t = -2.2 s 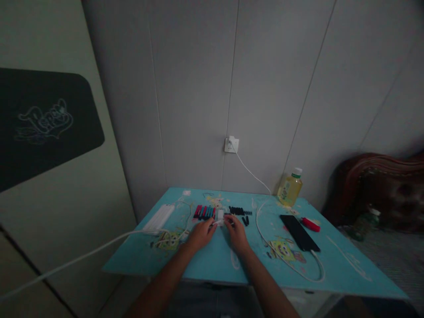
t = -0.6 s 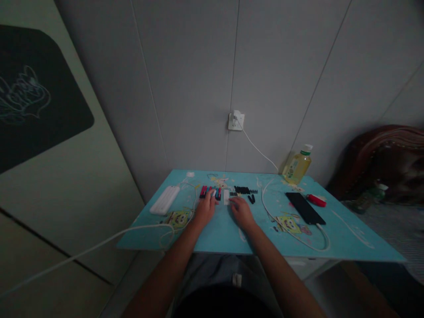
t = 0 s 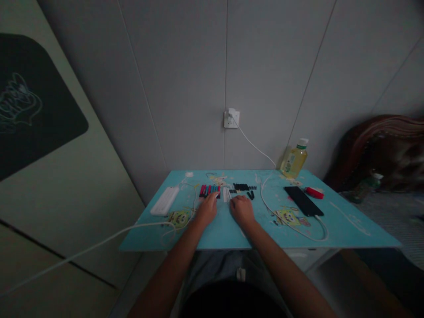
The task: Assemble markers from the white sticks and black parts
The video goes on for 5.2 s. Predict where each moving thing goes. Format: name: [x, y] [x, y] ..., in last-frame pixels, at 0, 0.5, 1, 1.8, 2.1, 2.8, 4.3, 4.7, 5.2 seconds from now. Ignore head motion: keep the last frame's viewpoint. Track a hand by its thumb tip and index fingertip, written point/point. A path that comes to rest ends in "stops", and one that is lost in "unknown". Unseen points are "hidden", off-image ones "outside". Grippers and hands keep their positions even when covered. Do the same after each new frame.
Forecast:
thin white refill stick: hidden hidden hidden [218, 194] [217, 196] [228, 200] [225, 203] stops
left hand: [215, 200]/[220, 193] [216, 201]/[221, 194] [216, 200]/[220, 193] [220, 200]/[221, 195] [219, 200]/[222, 199] [225, 205]/[225, 204] [222, 205]/[222, 205] stops
right hand: [233, 203]/[232, 204] [234, 197]/[235, 198] [234, 198]/[235, 199] [228, 198]/[226, 200] [223, 202]/[221, 203] [231, 197]/[229, 198] [229, 202]/[228, 205] stops

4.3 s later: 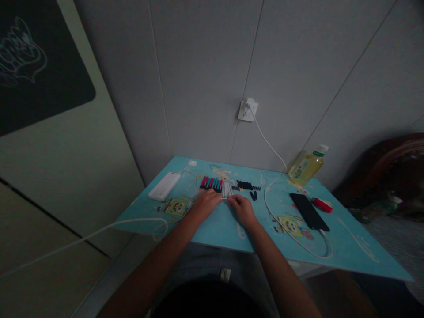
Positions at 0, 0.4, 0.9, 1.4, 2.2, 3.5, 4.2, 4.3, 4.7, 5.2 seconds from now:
black marker grip section: [252, 195] [252, 195] [252, 195] [252, 195] [252, 195] [252, 195] [251, 194] [251, 194] [250, 194] [240, 190]
right hand: [230, 199]/[229, 202] [231, 199]/[229, 203] [230, 199]/[228, 203] [233, 195]/[230, 196] [241, 189]/[241, 190] [236, 196]/[234, 197] [248, 193]/[246, 190] [252, 194]/[252, 193] [252, 195]/[251, 195] [240, 192]/[238, 185]

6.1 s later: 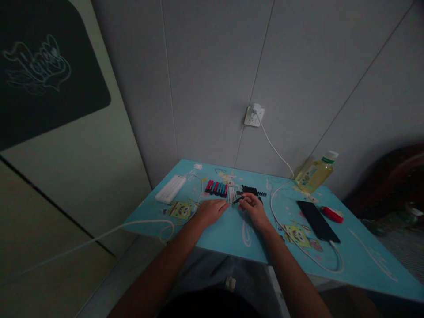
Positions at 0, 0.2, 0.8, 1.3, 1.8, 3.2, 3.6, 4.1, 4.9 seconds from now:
left hand: [228, 206]/[224, 208] [228, 207]/[225, 208] [231, 211]/[228, 209] [230, 211]/[230, 206] [230, 209]/[231, 204] stops
right hand: [242, 201]/[243, 196] [239, 203]/[240, 199] [236, 204]/[237, 213] [235, 205]/[235, 209] [235, 207]/[233, 205] [240, 201]/[237, 206] [239, 203]/[237, 204] [260, 192]/[258, 192] [267, 194]/[265, 194]

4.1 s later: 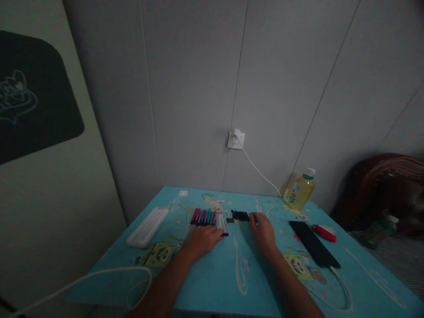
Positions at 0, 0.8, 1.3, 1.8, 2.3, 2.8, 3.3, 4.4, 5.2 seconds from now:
left hand: [222, 238]/[220, 236] [223, 236]/[221, 235] [220, 232]/[223, 230] [220, 232]/[222, 231] [220, 232]/[221, 230] [220, 233]/[221, 231] [222, 235]/[225, 231] [222, 233]/[224, 234] [222, 231]/[226, 229]
right hand: [251, 217]/[248, 217] [258, 218]/[256, 218] [237, 226]/[236, 225] [235, 229]/[234, 229] [234, 231]/[232, 230] [235, 230]/[233, 228] [231, 235]/[229, 233] [232, 232]/[232, 242] [232, 234]/[230, 242]

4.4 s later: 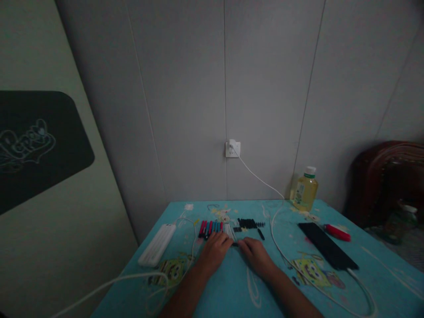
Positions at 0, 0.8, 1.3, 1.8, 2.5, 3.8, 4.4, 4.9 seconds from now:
black marker grip section: [235, 244] [235, 242] [241, 238] [237, 241] [231, 257] [231, 265] [227, 256] [222, 259]
small dark marker tip cone: hidden hidden hidden hidden [233, 268] [232, 277] [225, 273] [220, 269]
left hand: [230, 244]/[232, 245] [230, 242]/[234, 239] [222, 237]/[226, 234] [218, 231]/[216, 220] [232, 243]/[222, 221] [235, 249]/[231, 227] [230, 241]/[229, 226] [230, 244]/[225, 222]
right hand: [240, 242]/[241, 252] [240, 243]/[239, 252] [247, 237]/[248, 251] [242, 242]/[243, 253] [238, 249]/[238, 261] [239, 247]/[242, 260] stops

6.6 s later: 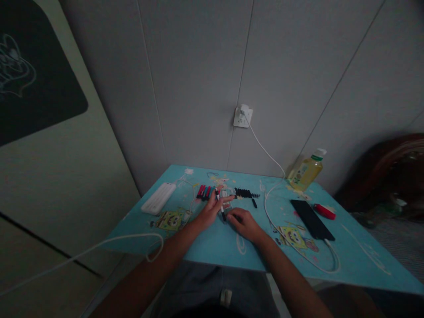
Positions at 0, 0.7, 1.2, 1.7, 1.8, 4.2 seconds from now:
white marker barrel with black end: [221, 203] [239, 192] [256, 180] [256, 179] hidden [249, 167]
black marker grip section: [224, 216] [237, 205] hidden hidden hidden [251, 172]
left hand: [222, 198]/[222, 187] [224, 192]/[229, 198] [219, 196]/[216, 204] [221, 200]/[220, 206] [231, 197]/[235, 196] [233, 200]/[236, 202]
right hand: [228, 216]/[227, 220] [238, 201]/[237, 203] [256, 183]/[258, 183] [259, 179]/[260, 178] [256, 177]/[255, 175] [231, 204]/[227, 211]

